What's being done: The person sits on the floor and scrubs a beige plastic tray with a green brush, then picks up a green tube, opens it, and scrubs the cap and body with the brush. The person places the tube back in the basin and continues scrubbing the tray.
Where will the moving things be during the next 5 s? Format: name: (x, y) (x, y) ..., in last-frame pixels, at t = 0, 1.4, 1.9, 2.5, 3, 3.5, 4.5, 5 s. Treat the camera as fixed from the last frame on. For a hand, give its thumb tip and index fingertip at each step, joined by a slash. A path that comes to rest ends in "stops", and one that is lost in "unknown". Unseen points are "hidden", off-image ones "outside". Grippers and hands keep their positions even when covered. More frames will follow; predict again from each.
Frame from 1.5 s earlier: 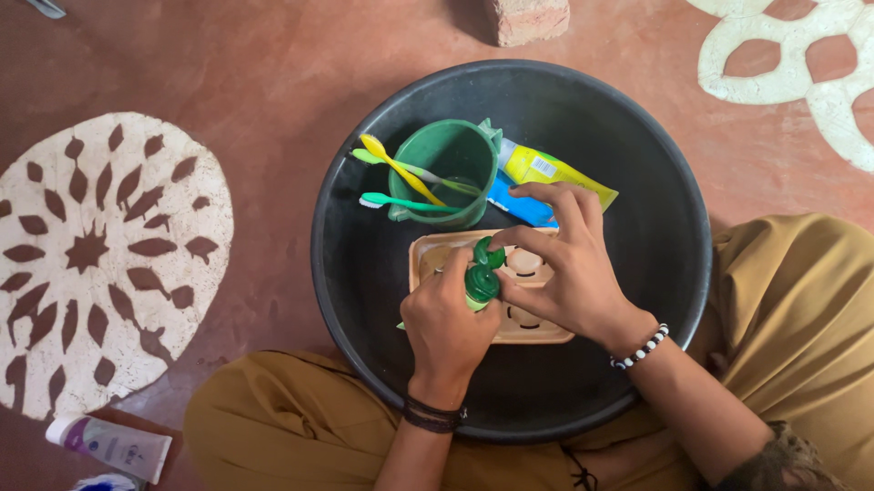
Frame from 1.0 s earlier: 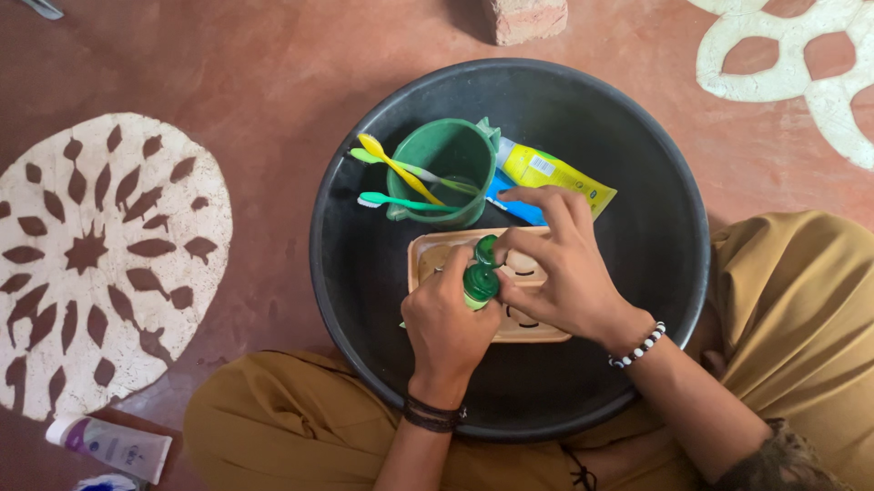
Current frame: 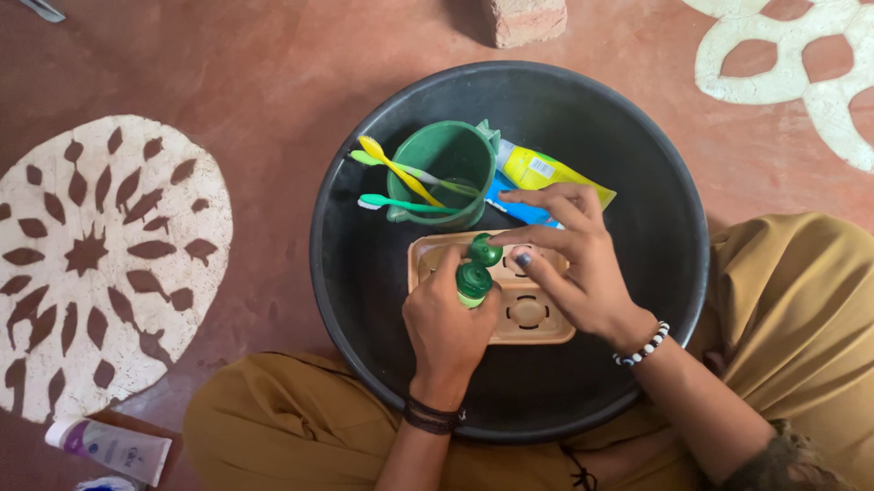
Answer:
light green tube with dark green flip cap: (470, 295) (468, 286) (473, 279) (473, 277) (477, 268) stops
left hand: (491, 278)/(475, 250) (495, 267)/(471, 239) (501, 271)/(466, 226) (498, 274)/(466, 221) (495, 272)/(443, 212) (501, 271)/(441, 209) (495, 276)/(444, 210) (482, 279)/(451, 206)
right hand: (518, 257)/(496, 238) (495, 269)/(490, 241) (520, 269)/(505, 236) (498, 280)/(492, 240) (500, 268)/(499, 237) (501, 264)/(502, 231) (522, 234)/(530, 222) (498, 271)/(498, 221)

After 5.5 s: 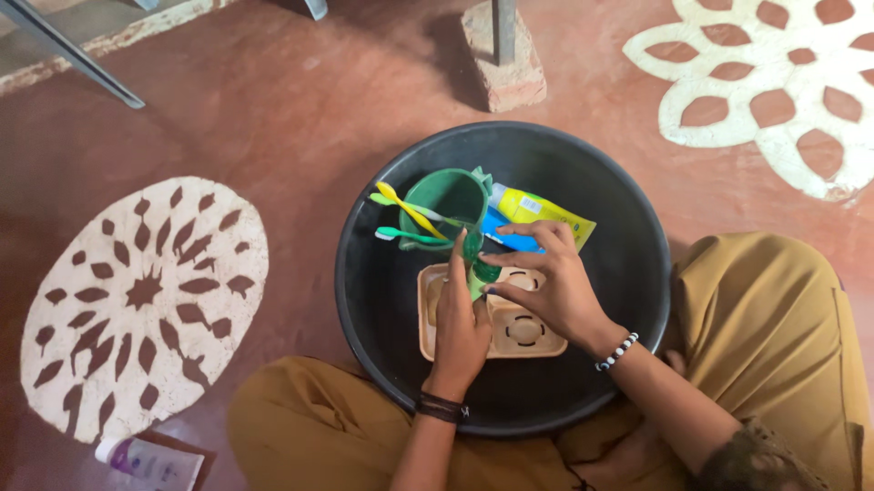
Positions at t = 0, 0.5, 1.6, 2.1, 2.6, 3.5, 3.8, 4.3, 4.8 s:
left hand: (478, 303)/(461, 235) (494, 295)/(454, 249) (484, 297)/(460, 247) (484, 296)/(460, 248) (483, 291)/(454, 248) (482, 293)/(457, 250) (489, 289)/(456, 247) (485, 291)/(459, 245) (474, 288)/(471, 256)
right hand: (493, 294)/(486, 258) (493, 296)/(502, 266) (488, 304)/(471, 276) (483, 306)/(476, 285) (493, 287)/(506, 274) (492, 280)/(504, 271) (492, 279)/(500, 247) (507, 252)/(502, 249) (505, 252)/(499, 250)

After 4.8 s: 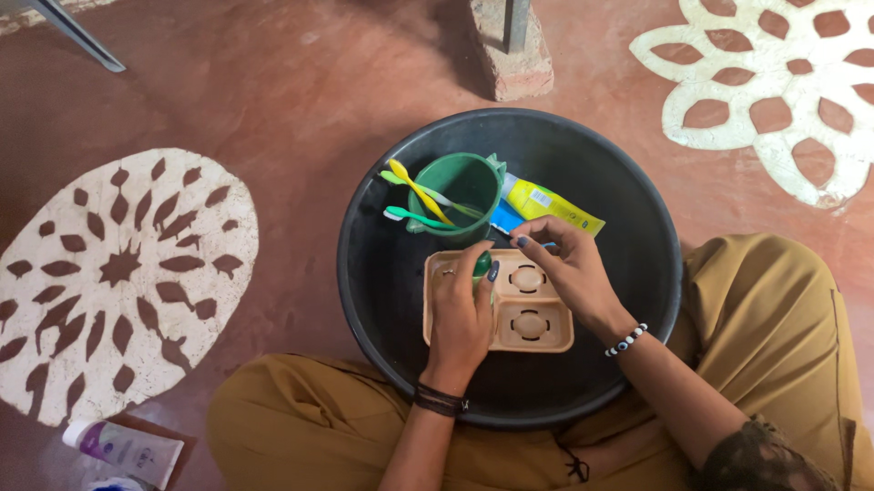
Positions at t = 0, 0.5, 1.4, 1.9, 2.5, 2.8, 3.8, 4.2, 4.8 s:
light green tube with dark green flip cap: (481, 284) (492, 306) (488, 302) (493, 302) (494, 274) (495, 265) (488, 263) (484, 266) (465, 261)
left hand: (489, 276)/(488, 243) (488, 272)/(485, 245) (492, 274)/(467, 239) (501, 272)/(472, 254) (479, 262)/(459, 257) (471, 259)/(460, 249) (453, 254)/(451, 250) (460, 257)/(442, 236) (450, 253)/(434, 248)
right hand: (521, 241)/(514, 239) (517, 248)/(510, 245) (519, 253)/(517, 251) (518, 255)/(522, 259) (510, 269)/(509, 247) (498, 290)/(497, 244) (493, 291)/(496, 229) (494, 295)/(495, 229) (510, 278)/(504, 266)

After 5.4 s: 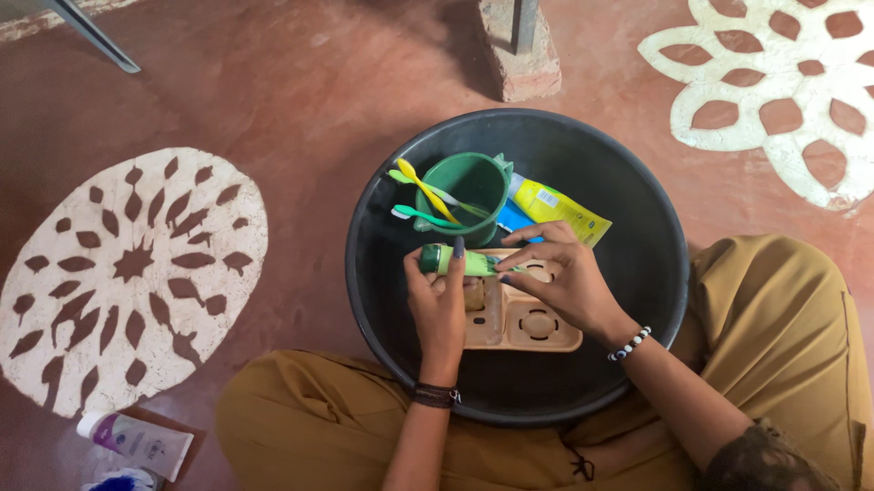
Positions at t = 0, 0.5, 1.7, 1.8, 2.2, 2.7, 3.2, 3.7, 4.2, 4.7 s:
left hand: (459, 250)/(444, 249) (478, 255)/(452, 261) stops
right hand: (507, 282)/(500, 266) (509, 278)/(504, 252) (521, 259)/(522, 244) (524, 255)/(518, 229) (543, 230)/(525, 232) (555, 229)/(550, 233) (579, 207)/(560, 199) (565, 220)/(549, 213) (560, 232)/(553, 216) (584, 209)/(552, 217)

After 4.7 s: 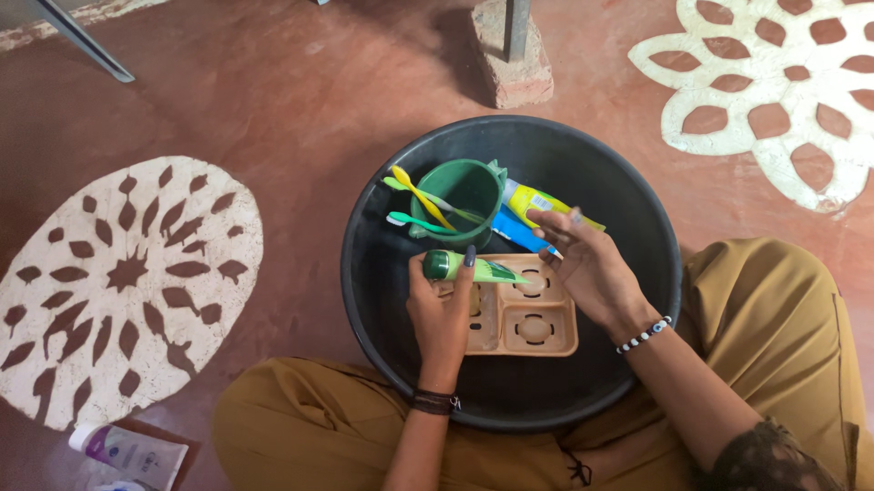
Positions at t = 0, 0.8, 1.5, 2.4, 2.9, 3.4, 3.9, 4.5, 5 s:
light green tube with dark green flip cap: (474, 269) (495, 279) (483, 289) (459, 297) (473, 295) (470, 297) (467, 298) (469, 299) (482, 299)
left hand: (471, 260)/(451, 258) (473, 264)/(470, 247) (458, 263)/(471, 258) (464, 265)/(467, 263) (472, 265)/(473, 258) (469, 266)/(465, 256) (461, 263)/(469, 261) (462, 265)/(473, 262) (481, 271)/(500, 272)
right hand: (580, 215)/(549, 223) (542, 238)/(532, 252) (541, 239)/(524, 264) (527, 247)/(505, 266) (513, 276)/(504, 275) (514, 276)/(516, 278) (517, 263)/(521, 279) (513, 279)/(504, 265) (517, 276)/(505, 236)

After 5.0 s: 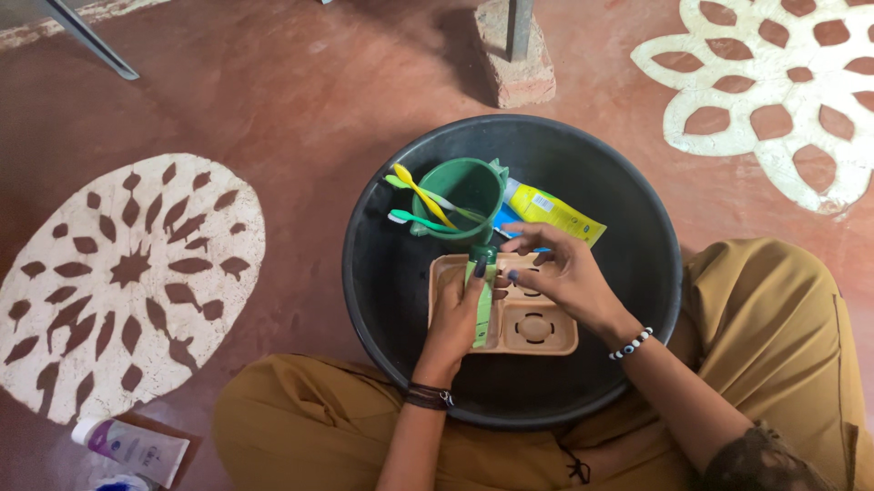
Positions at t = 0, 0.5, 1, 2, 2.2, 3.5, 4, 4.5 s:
left hand: (480, 269)/(500, 270) (515, 295)/(478, 278) (511, 304)/(490, 278) (513, 305)/(492, 283) (512, 304)/(492, 281) (500, 278)/(468, 271) (516, 300)/(496, 272) (493, 300)/(481, 252)
right hand: (515, 273)/(504, 234) (508, 274)/(509, 255) (509, 277)/(528, 286) (517, 268)/(532, 300) (516, 267)/(533, 295) (535, 246)/(521, 281) (523, 256)/(526, 282) (500, 274)/(504, 300)

